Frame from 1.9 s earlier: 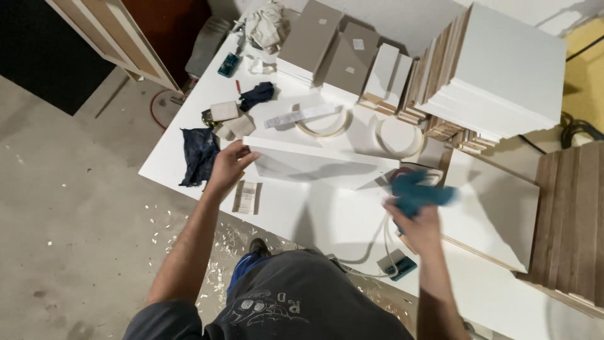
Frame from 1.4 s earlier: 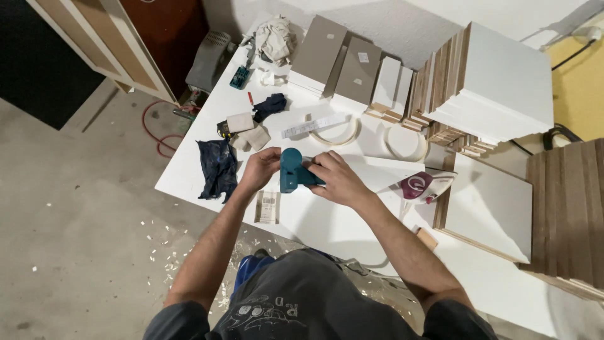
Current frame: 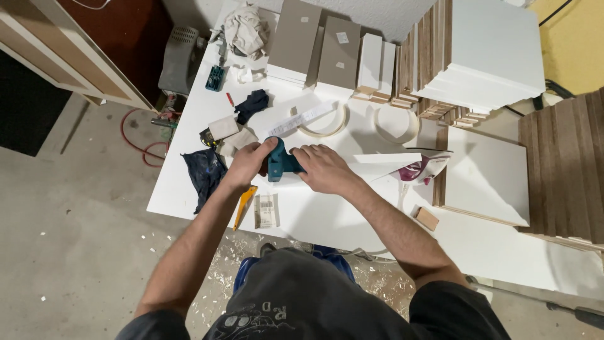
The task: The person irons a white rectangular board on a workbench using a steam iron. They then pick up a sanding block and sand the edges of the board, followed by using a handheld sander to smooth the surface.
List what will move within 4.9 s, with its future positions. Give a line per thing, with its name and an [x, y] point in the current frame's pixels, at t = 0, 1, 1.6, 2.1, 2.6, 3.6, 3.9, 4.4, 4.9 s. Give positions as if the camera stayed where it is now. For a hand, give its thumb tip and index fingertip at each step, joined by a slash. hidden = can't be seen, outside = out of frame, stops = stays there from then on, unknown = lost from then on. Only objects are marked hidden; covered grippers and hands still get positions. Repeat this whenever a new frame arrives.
white rectangular board: [354, 167] [341, 170] [347, 170] [351, 171] [317, 173] [332, 166] [328, 172] [319, 200] [338, 212]
teal end cutter with handle: [280, 161] [238, 185] [405, 135] [430, 155] [422, 158] [460, 169] [491, 256] [473, 253] [477, 253]
left hand: [277, 139]/[270, 155] [220, 179]/[214, 149] [412, 113]/[399, 110] [430, 138]/[417, 135] [384, 166]/[386, 147] [365, 173]/[373, 131] [287, 179]/[273, 162] [279, 215]/[282, 198] [279, 228]/[294, 217]
right hand: [300, 174]/[297, 157] [366, 171]/[366, 144] [391, 170]/[392, 163] [390, 170]/[394, 167] [391, 171]/[398, 175] [452, 169]/[451, 152] [499, 258]/[495, 260] [486, 255]/[499, 260] [372, 276]/[378, 279]

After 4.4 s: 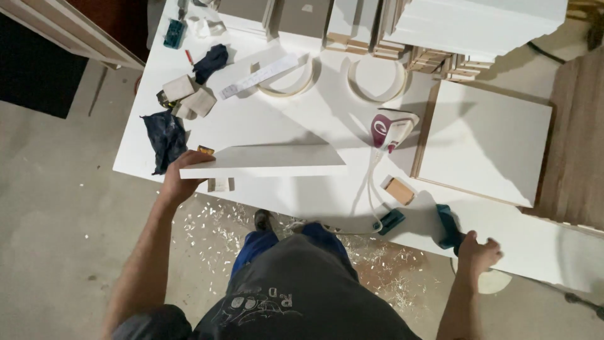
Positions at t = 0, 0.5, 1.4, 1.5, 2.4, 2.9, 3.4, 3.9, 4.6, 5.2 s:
white rectangular board: [264, 162] [279, 177] stops
small teal edge trimmer: [390, 222] [390, 222] [390, 222] [390, 222] [255, 268] [211, 222] [217, 222] [309, 239] [387, 218] [385, 220]
brown sanding block: [399, 191] [399, 191] [399, 191] [399, 191] [399, 191] [399, 191] [399, 191] [399, 191] [399, 191] [325, 201]
left hand: [211, 176]/[213, 159] [216, 189]/[228, 179] [272, 191]/[284, 186] [284, 204]/[300, 190] [290, 209]/[305, 195] [287, 209]/[305, 196] [285, 211]/[304, 197] [283, 214]/[301, 208] stops
right hand: [470, 234]/[486, 241] [326, 245]/[331, 248] [287, 223]/[284, 228] [325, 240]/[325, 244] [258, 268]/[269, 271] [216, 224]/[228, 226] [224, 222]/[232, 226] [316, 237]/[321, 242] [389, 220]/[396, 214] [322, 196]/[332, 200]

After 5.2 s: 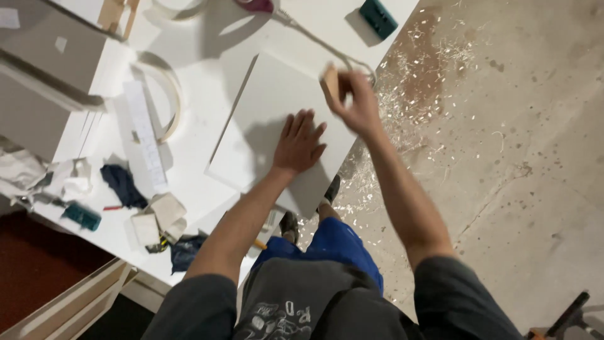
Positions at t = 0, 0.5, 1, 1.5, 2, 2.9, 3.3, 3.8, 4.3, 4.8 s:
brown sanding block: [331, 87] [247, 225] [233, 257] [269, 257] [336, 243] [344, 160] [333, 180] [364, 126] [347, 153] [372, 111]
piece of sandpaper: [271, 224] [249, 234] [227, 245] [269, 254] [336, 243] [343, 163] [333, 184] [363, 130] [349, 157] [373, 117]
left hand: [326, 143]/[328, 122] [222, 198]/[223, 190] [227, 259]/[221, 232] [278, 259]/[273, 252] [323, 161]/[321, 143] [329, 152]/[327, 123] [329, 150]/[328, 122] [331, 155]/[331, 127] stops
right hand: [324, 91]/[332, 79] [257, 224]/[252, 212] [239, 258]/[232, 246] [271, 271]/[267, 261] [349, 240]/[342, 227] [337, 165]/[344, 154] [332, 183]/[332, 174] [355, 133]/[365, 120] [339, 163]/[346, 152] [368, 114]/[371, 102]

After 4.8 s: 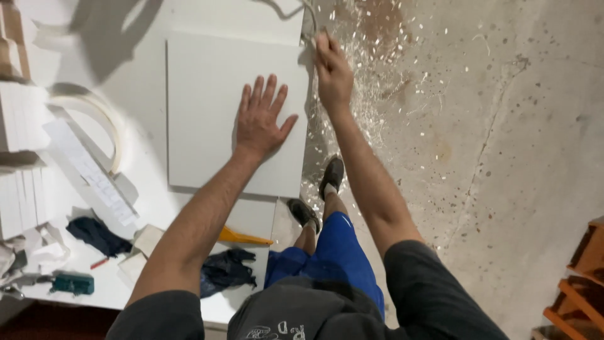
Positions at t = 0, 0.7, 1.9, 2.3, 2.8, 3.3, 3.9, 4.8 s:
brown sanding block: [320, 45] [305, 174] [317, 54] [292, 215] [258, 211] stops
piece of sandpaper: [318, 45] [302, 175] [315, 56] [290, 218] [273, 219] stops
yellow scraper: [242, 237] [242, 237] [242, 237] [242, 237] [231, 238] [284, 224] [295, 188] [352, 71]
left hand: [296, 115]/[286, 84] [292, 109]/[283, 84] [293, 113]/[285, 86] [288, 109]/[283, 85] [288, 110]/[283, 87] [286, 109]/[282, 87] stops
right hand: [317, 51]/[314, 36] [304, 184]/[304, 172] [316, 64]/[316, 46] [293, 226]/[289, 220] [243, 251]/[238, 239] [285, 224]/[280, 226] [295, 183]/[293, 189] [349, 72]/[342, 73]

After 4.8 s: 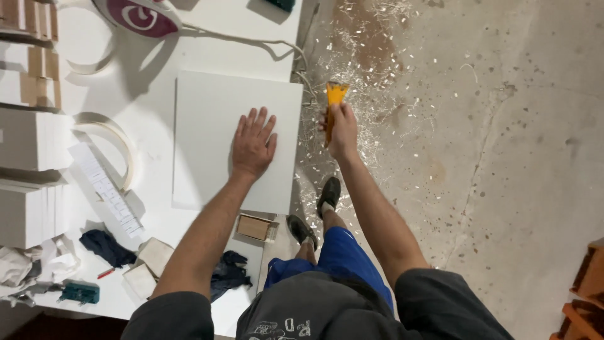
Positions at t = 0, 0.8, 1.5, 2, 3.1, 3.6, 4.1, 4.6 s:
brown sanding block: [253, 227] hidden hidden [287, 232] [295, 207] [295, 203] [295, 193] [303, 123]
piece of sandpaper: [270, 230] hidden hidden [285, 233] [292, 207] [293, 203] [293, 193] [302, 123]
yellow scraper: [333, 106] [321, 238] [236, 254] stops
left hand: [276, 133]/[276, 116] [405, 172]/[401, 167] [266, 146]/[250, 152] [273, 144]/[258, 116] [274, 137]/[258, 114] [274, 137]/[259, 113] stops
right hand: [332, 105]/[327, 106] [320, 245]/[328, 239] [238, 239]/[237, 226] [283, 242]/[284, 227] [294, 217]/[294, 205] [289, 208]/[288, 201] [297, 199]/[295, 186] [301, 131]/[303, 118]

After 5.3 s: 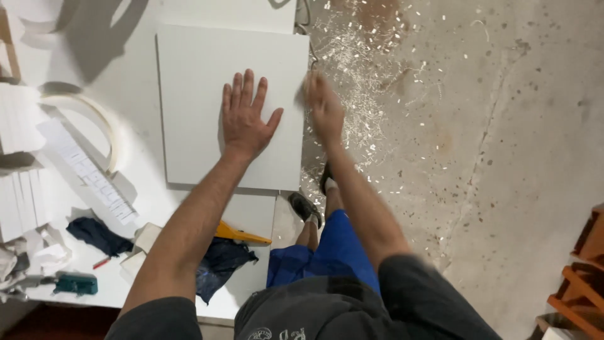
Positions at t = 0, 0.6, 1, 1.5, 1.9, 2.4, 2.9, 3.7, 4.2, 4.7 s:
brown sanding block: [312, 83] [307, 114] [312, 56] [310, 75] [301, 172] [260, 216] stops
piece of sandpaper: [311, 83] [304, 114] [310, 57] [308, 75] [299, 171] [290, 194] [280, 217] stops
left hand: [283, 110]/[265, 79] [285, 109]/[267, 80] [284, 109]/[266, 79] [282, 108]/[265, 78] [283, 107]/[267, 79] [257, 97]/[251, 79] [246, 101]/[244, 83] [250, 98]/[245, 81] stops
right hand: [310, 92]/[315, 74] [304, 123]/[304, 111] [303, 63]/[307, 49] [304, 89]/[306, 71] [307, 182]/[296, 167] [256, 207]/[254, 197] outside [291, 187]/[298, 167] [299, 154]/[301, 141] [294, 87]/[303, 74]

